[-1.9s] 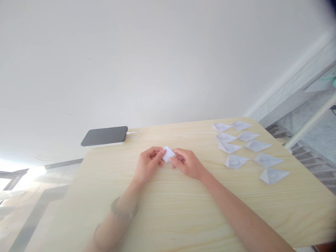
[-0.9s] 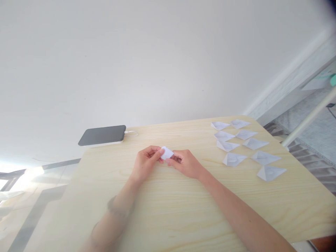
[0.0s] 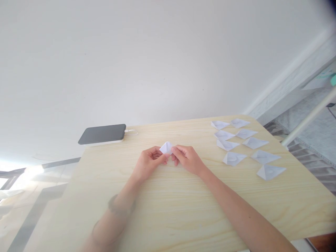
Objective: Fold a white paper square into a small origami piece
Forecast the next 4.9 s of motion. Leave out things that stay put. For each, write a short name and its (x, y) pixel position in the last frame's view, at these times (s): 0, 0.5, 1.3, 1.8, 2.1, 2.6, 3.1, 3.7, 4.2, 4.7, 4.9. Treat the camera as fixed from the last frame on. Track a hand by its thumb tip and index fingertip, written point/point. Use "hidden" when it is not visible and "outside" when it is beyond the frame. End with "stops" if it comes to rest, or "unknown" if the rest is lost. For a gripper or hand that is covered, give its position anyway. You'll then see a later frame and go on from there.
white folded origami paper: (166, 148) (166, 152) (168, 158) (167, 146) (166, 151) stops
left hand: (168, 155)/(168, 154) (170, 158)/(170, 158) (167, 153)/(169, 152) (155, 144)/(157, 145) (160, 152)/(166, 149) (163, 155)/(164, 154) (165, 157)/(165, 152) (164, 153)/(164, 148) (158, 147)/(163, 146) (165, 157)/(168, 153) (163, 155)/(166, 152)
right hand: (173, 149)/(174, 161) (172, 151)/(177, 162) (173, 152)/(171, 154) (180, 144)/(178, 144) (178, 147)/(174, 147) (177, 150)/(171, 144) (171, 155)/(171, 154) (171, 152)/(175, 145) (176, 145)/(170, 142) (176, 144)/(172, 143) (173, 151)/(169, 147)

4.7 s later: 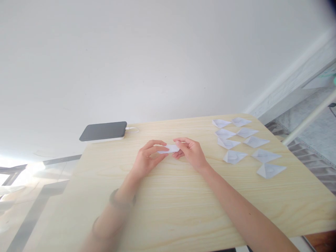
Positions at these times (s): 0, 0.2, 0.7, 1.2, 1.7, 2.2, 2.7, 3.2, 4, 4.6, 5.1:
left hand: (167, 154)/(169, 151) (164, 152)/(167, 150) (164, 153)/(166, 152) (164, 152)/(166, 152) (166, 153)/(168, 154) (165, 154)/(167, 153) (164, 153)/(165, 153) (162, 153)/(164, 153) (160, 151)/(161, 151) (164, 153)/(165, 150) (163, 152)/(165, 152)
right hand: (177, 142)/(173, 141) (174, 148)/(170, 144) (172, 152)/(167, 152) (172, 151)/(169, 153) (172, 153)/(169, 154) (172, 153)/(169, 153) (172, 152)/(170, 154) (173, 152)/(170, 152) (176, 149)/(173, 149) (173, 152)/(171, 152) (173, 151)/(171, 150)

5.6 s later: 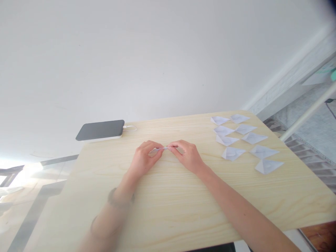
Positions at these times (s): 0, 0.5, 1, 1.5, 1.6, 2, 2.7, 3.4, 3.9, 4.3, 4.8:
left hand: (161, 151)/(163, 150) (160, 148)/(161, 149) (162, 150)/(162, 149) (161, 148)/(162, 145) (161, 149)/(161, 143) (162, 150)/(163, 149) (160, 148)/(160, 147) (160, 148)/(161, 147) (159, 150)/(162, 151) (162, 154)/(165, 154) (166, 157)/(167, 152)

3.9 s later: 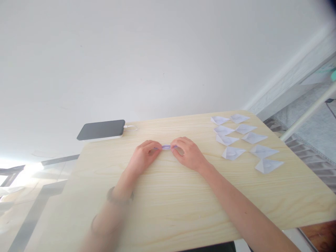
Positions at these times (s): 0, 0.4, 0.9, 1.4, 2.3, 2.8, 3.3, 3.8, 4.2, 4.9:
white folded origami paper: (166, 148) (168, 148) (167, 153) (167, 153) (169, 146) (168, 146) (168, 147) (168, 150) (167, 153) (167, 155)
left hand: (159, 150)/(162, 150) (162, 154)/(165, 154) (166, 156)/(167, 151) (167, 156)/(166, 152) (157, 150)/(161, 148) (160, 152)/(164, 150) (160, 149)/(163, 147) (164, 153)/(167, 148) (167, 157)/(168, 151) (168, 159)/(167, 155)
right hand: (174, 150)/(171, 149) (176, 147)/(173, 147) (170, 155)/(168, 152) (173, 155)/(169, 151) (178, 148)/(174, 144) (178, 148)/(172, 148) (175, 148)/(174, 148) (174, 151)/(171, 150) (171, 154)/(168, 151) (172, 156)/(170, 154)

